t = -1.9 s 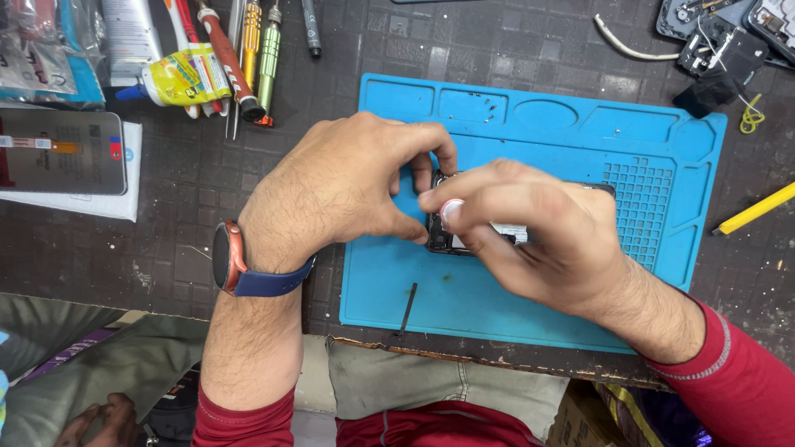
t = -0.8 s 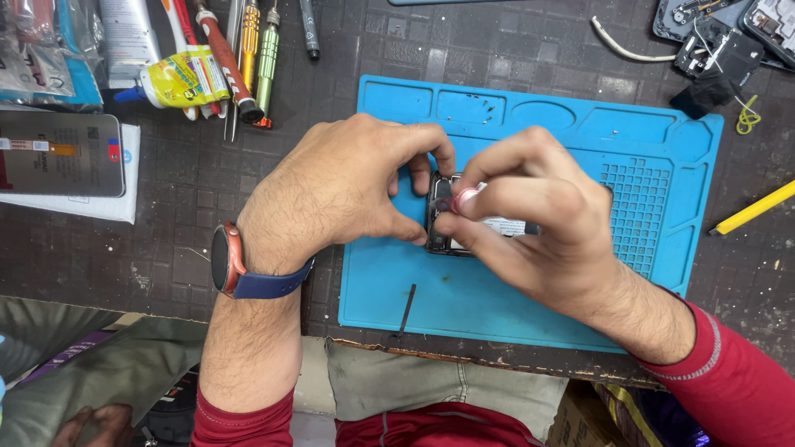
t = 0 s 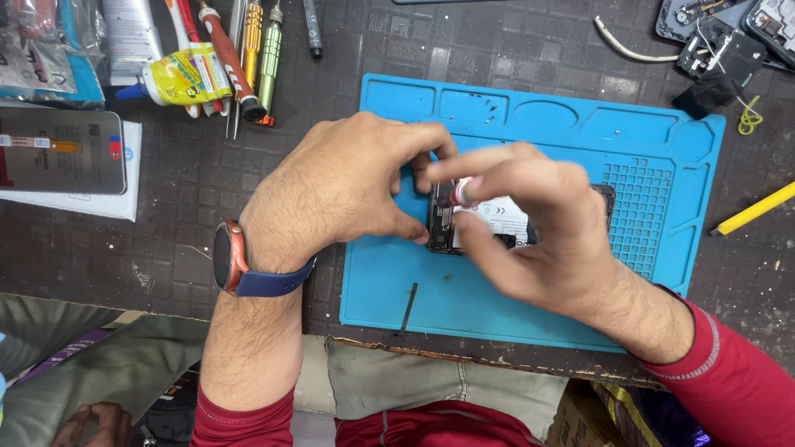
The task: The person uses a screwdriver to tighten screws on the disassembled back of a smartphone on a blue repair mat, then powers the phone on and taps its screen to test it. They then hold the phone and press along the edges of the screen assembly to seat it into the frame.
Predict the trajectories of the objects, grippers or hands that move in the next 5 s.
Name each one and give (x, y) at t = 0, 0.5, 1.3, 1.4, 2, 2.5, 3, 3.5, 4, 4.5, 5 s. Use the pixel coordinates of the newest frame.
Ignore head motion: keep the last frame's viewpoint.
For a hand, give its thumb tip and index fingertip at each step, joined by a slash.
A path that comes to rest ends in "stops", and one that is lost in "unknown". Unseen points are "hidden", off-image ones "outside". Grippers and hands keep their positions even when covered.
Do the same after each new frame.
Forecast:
red precision screwdriver with white cap: (458, 194) (464, 186) (484, 157) (484, 157) (451, 164) (459, 170) (451, 161) (454, 160) (449, 169) (456, 157) (457, 162)
left hand: (424, 241)/(436, 170) (432, 239)/(437, 176) (437, 224)/(442, 162) (437, 224)/(442, 162) (439, 222)/(444, 166) (437, 225)/(435, 167) (440, 224)/(431, 164) (432, 223)/(428, 167) (434, 219)/(431, 165) (429, 227)/(431, 165) (429, 226)/(432, 169)
right hand: (466, 217)/(488, 186) (459, 201)/(483, 166) (479, 168)/(532, 136) (479, 169)/(528, 136) (459, 183)/(480, 155) (445, 186)/(482, 157) (463, 180)/(478, 150) (457, 179)/(480, 145) (441, 201)/(471, 165) (458, 174)/(484, 137) (446, 184)/(477, 154)

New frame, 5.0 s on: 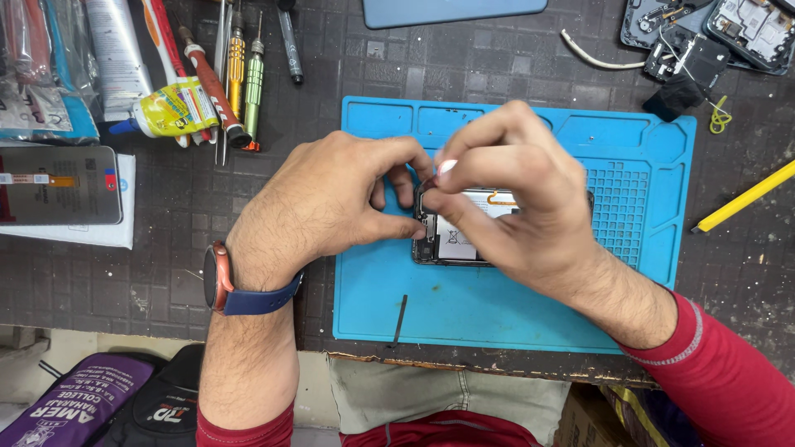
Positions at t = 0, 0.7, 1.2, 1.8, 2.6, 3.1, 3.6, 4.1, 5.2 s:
red precision screwdriver with white cap: (437, 175) (458, 155) (457, 162) (457, 162) (442, 175) (445, 184) (436, 180) (423, 205) (447, 176)
left hand: (418, 237)/(418, 181) (424, 195)/(422, 173) (415, 147)/(417, 131) (415, 155)/(418, 120) (424, 192)/(425, 171) (419, 197)/(432, 175) (412, 195)/(418, 172) (411, 198)/(415, 175) (416, 194)/(431, 163)
right hand: (429, 197)/(454, 168) (474, 160)/(507, 118) (465, 169)/(496, 133) (461, 169)/(493, 133) (450, 186)/(461, 158) (433, 198)/(456, 165) (441, 206)/(454, 181) (427, 212)/(428, 197) (457, 181)/(472, 151)

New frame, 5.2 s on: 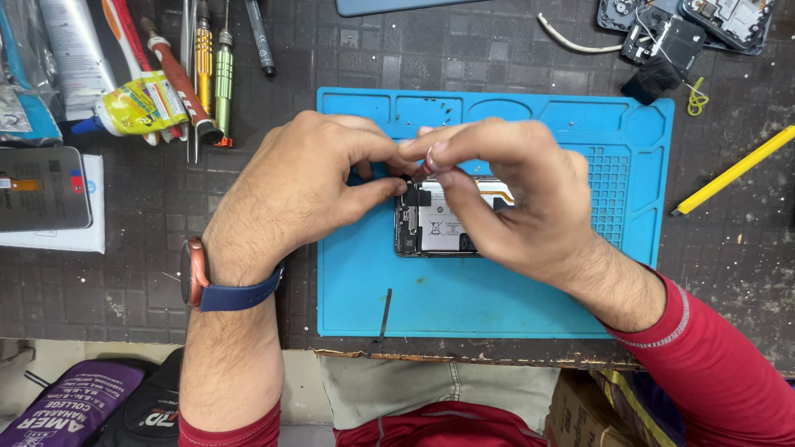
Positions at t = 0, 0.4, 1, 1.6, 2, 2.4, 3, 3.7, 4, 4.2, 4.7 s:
red precision screwdriver with white cap: (426, 166) (438, 160) (437, 226) (436, 240) (419, 276) (425, 270) (430, 268) (429, 269) (421, 276) (425, 268) (428, 267)
left hand: (398, 187)/(413, 154) (407, 192)/(412, 171) (400, 139)/(397, 130) (401, 143)/(392, 124) (400, 145)/(391, 127) (402, 146)/(390, 127) (402, 150)/(389, 124) stops
right hand: (437, 172)/(450, 140) (451, 171)/(477, 134) (442, 233)/(455, 210) (433, 251)/(445, 228) (427, 284)/(431, 278) (426, 286)/(435, 265) (434, 280)/(443, 270) (421, 294)/(435, 279) (424, 293)/(434, 287) (427, 274)/(431, 265) (415, 281)/(434, 267)

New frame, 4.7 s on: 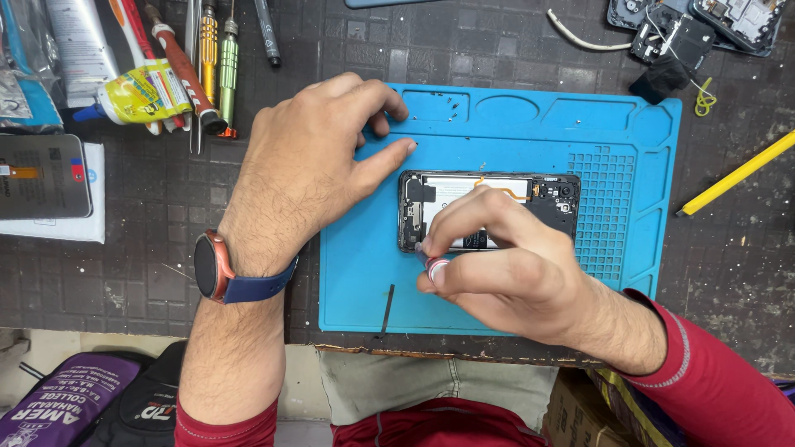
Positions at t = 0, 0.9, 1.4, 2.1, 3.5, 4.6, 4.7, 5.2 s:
red precision screwdriver with white cap: (432, 263) (424, 265) (480, 209) (462, 229) (421, 262) (410, 261) stops
left hand: (407, 148)/(391, 122) (407, 146)/(395, 117) (408, 187)/(442, 142) (413, 127)/(413, 110) (404, 132)/(409, 112) (403, 132)/(405, 115) stops
right hand: (419, 277)/(439, 263) (426, 298)/(437, 277) (497, 213)/(540, 177) (467, 238)/(498, 204) (422, 278)/(427, 266) (413, 265)/(423, 254) (408, 275)/(422, 259) (406, 271)/(412, 257)

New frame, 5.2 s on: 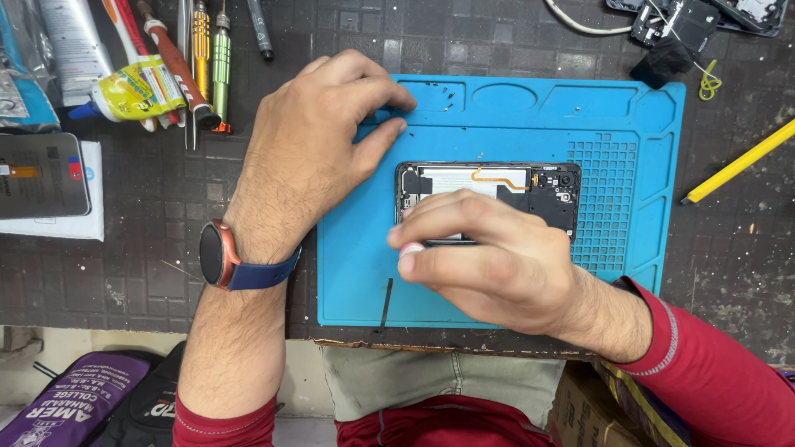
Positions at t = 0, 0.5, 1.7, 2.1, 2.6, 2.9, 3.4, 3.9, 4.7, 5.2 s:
red precision screwdriver with white cap: (409, 252) (403, 255) (405, 268) (405, 250) (409, 259) (435, 232) (529, 146) (442, 193) stops
left hand: (399, 127)/(400, 107) (400, 129)/(401, 109) (399, 132)/(399, 112) (397, 131)/(400, 109) (397, 133)/(398, 108) (383, 149)/(412, 114) (407, 126)/(417, 108) (401, 125)/(409, 89) (386, 210)/(390, 183) (389, 205)/(390, 183)
right hand: (404, 264)/(407, 249) (411, 271)/(415, 254) (398, 279)/(401, 263) (409, 267)/(411, 247) (406, 267)/(417, 255) (442, 235)/(466, 196) (532, 146)/(610, 103) (445, 206)/(470, 158) (453, 197)/(487, 151) (453, 197)/(487, 156)

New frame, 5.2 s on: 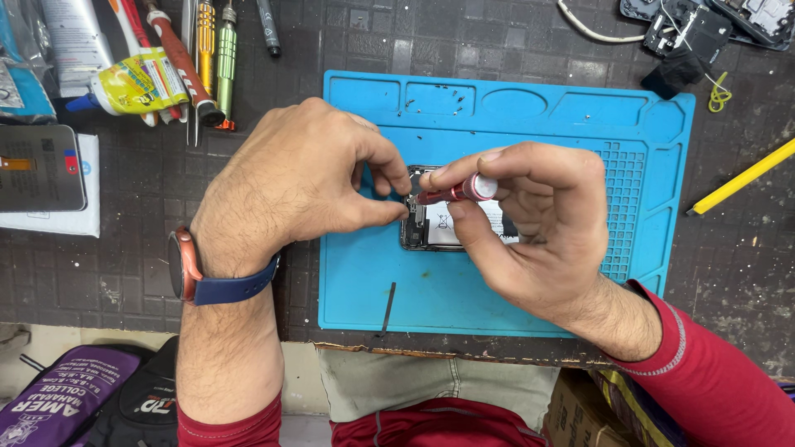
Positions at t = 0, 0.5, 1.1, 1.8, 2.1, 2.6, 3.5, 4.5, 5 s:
red precision screwdriver with white cap: (452, 192) (438, 201) (704, 59) (696, 63) (667, 82) (447, 191) (432, 210) (441, 197) (442, 198)
left hand: (392, 207)/(394, 185) (389, 207)/(389, 181) (474, 258)/(498, 162) (473, 254)/(493, 162) (445, 262)/(467, 151) (393, 240)/(393, 170) (391, 234)/(390, 183) (388, 197)/(395, 180) (389, 222)/(397, 200)
right hand: (459, 202)/(497, 163) (434, 212)/(465, 184) (623, 128)/(715, 82) (666, 110)/(702, 74) (645, 100)/(665, 69) (435, 208)/(477, 160) (428, 220)/(438, 200) (442, 210)/(479, 168) (444, 213)/(481, 171)

